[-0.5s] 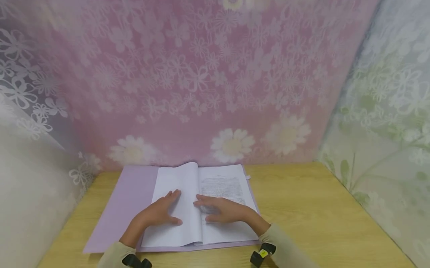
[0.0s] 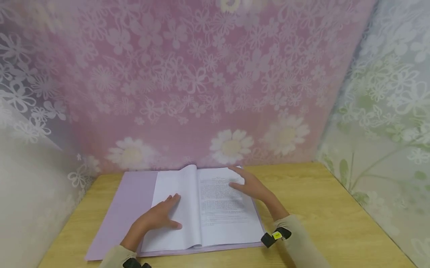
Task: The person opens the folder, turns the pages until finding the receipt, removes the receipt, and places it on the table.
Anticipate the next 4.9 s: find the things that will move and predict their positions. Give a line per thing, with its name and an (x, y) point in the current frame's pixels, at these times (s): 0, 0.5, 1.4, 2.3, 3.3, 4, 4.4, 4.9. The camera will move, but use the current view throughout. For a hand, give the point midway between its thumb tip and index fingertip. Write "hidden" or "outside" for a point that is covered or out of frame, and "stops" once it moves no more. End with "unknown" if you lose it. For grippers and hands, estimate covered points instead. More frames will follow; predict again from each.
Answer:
white page with printed text: (226, 206) (227, 206) (226, 204) (224, 203) (217, 199) (207, 201) (200, 204) (194, 203)
right hand: (232, 175) (244, 176) (245, 171) (238, 181) (224, 194) (219, 199) (215, 202) (212, 203)

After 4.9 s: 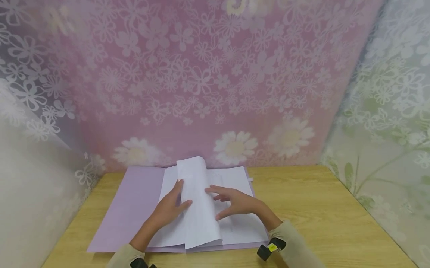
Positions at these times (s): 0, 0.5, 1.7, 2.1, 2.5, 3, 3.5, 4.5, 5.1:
white page with printed text: (198, 203) (186, 204) (177, 208) stops
left hand: (191, 190) (190, 189) (192, 202) (192, 202) unknown
right hand: (215, 203) (210, 210) (211, 205) (234, 178) (247, 180) (247, 182) (248, 177) (244, 170) (244, 170)

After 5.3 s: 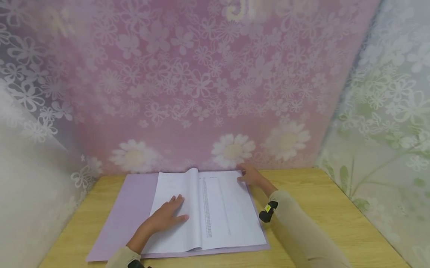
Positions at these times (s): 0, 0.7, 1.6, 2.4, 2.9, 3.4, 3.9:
white page with printed table: (227, 209) (228, 210) (228, 208) (226, 206) (222, 207) (224, 203) (213, 202)
left hand: (190, 206) (191, 206) (191, 206) (190, 206) (190, 204) (190, 194) (194, 187)
right hand: (241, 172) (241, 171) (242, 167) (243, 185) (235, 193) (231, 195) (224, 201)

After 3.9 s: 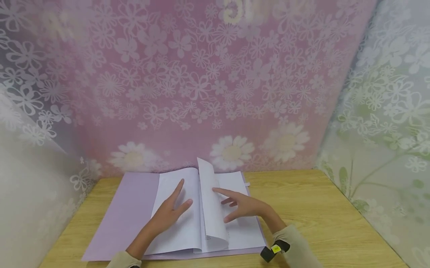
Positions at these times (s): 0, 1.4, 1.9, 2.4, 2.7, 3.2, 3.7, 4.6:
white page with printed table: (212, 204) (202, 207) (188, 209) (179, 211) (175, 213) stops
white page with printed table: (239, 213) (239, 213) (239, 213) (239, 213) (239, 213) (239, 213) (231, 210) (229, 211)
left hand: (193, 188) (198, 198) (196, 202) (193, 205) (188, 209) (185, 211) stops
right hand: (222, 202) (217, 206) (215, 211) (213, 209) (223, 195) (239, 182) (245, 184) (245, 186)

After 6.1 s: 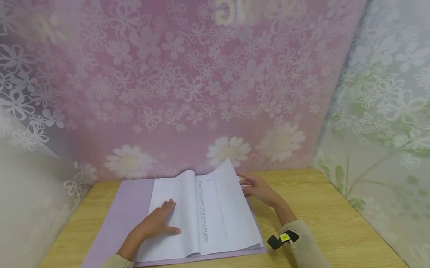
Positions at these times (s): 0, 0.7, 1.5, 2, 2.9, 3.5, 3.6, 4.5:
white page with printed table: (224, 208) (221, 211) (223, 210) (217, 206) (204, 209) (197, 209) (196, 209) (187, 210)
left hand: (183, 215) (182, 215) (182, 207) (186, 195) (196, 199) (193, 199) (192, 198) (185, 198)
right hand: (243, 179) (235, 193) (230, 198) (225, 201) (218, 210) (214, 209) (213, 208) (210, 211)

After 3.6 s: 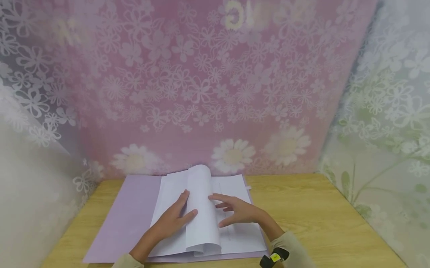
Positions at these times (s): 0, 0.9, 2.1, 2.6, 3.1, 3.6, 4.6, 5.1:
white page with printed table: (201, 209) (192, 210) (179, 213) (176, 216) stops
white page with printed table: (236, 214) (236, 214) (236, 214) (236, 214) (236, 214) (230, 212) stops
left hand: (197, 199) (189, 198) (190, 206) (187, 214) stops
right hand: (218, 209) (215, 212) (210, 218) (231, 191) (245, 190) (246, 192) (249, 179) (249, 181)

